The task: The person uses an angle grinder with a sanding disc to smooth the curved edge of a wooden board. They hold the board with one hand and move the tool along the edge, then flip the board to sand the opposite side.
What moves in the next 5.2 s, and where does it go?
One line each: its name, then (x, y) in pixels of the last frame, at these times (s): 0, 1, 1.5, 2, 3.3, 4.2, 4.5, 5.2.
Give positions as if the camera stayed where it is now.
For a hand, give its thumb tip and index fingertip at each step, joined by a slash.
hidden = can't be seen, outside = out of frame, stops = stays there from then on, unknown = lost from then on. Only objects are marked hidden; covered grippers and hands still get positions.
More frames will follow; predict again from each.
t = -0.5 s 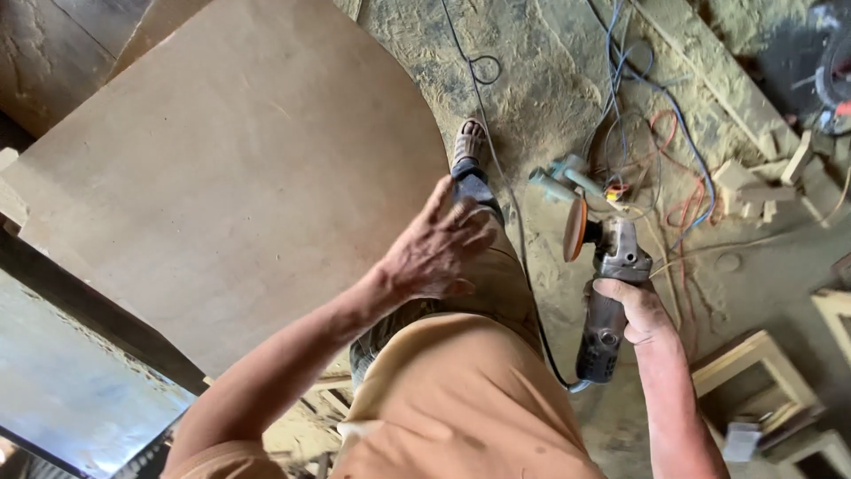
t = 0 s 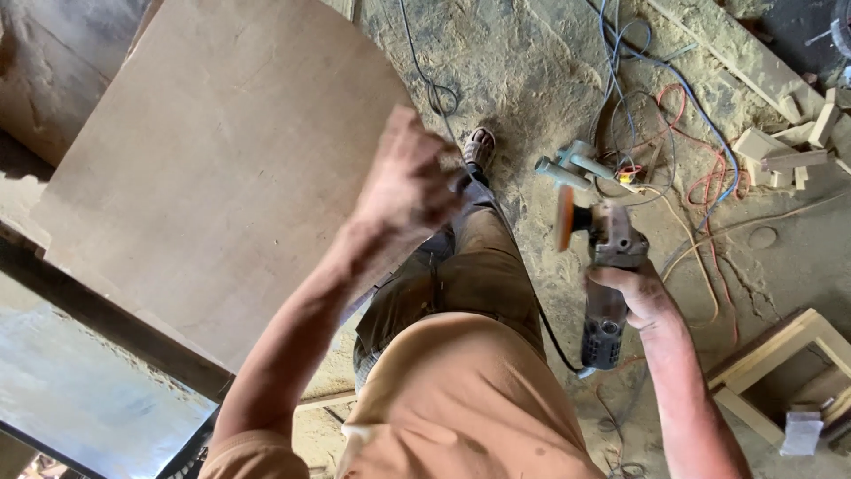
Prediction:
angle grinder with orange sanding disc: (610, 273) (562, 227) (567, 232) (560, 226) (525, 159) (540, 199) (548, 207) (551, 212)
right hand: (585, 269)/(589, 251) (549, 244)/(542, 230) (551, 248)/(547, 236) (548, 245)/(543, 232) (511, 179)/(505, 165) (526, 218)/(503, 175) (534, 228)/(528, 212) (538, 233)/(526, 214)

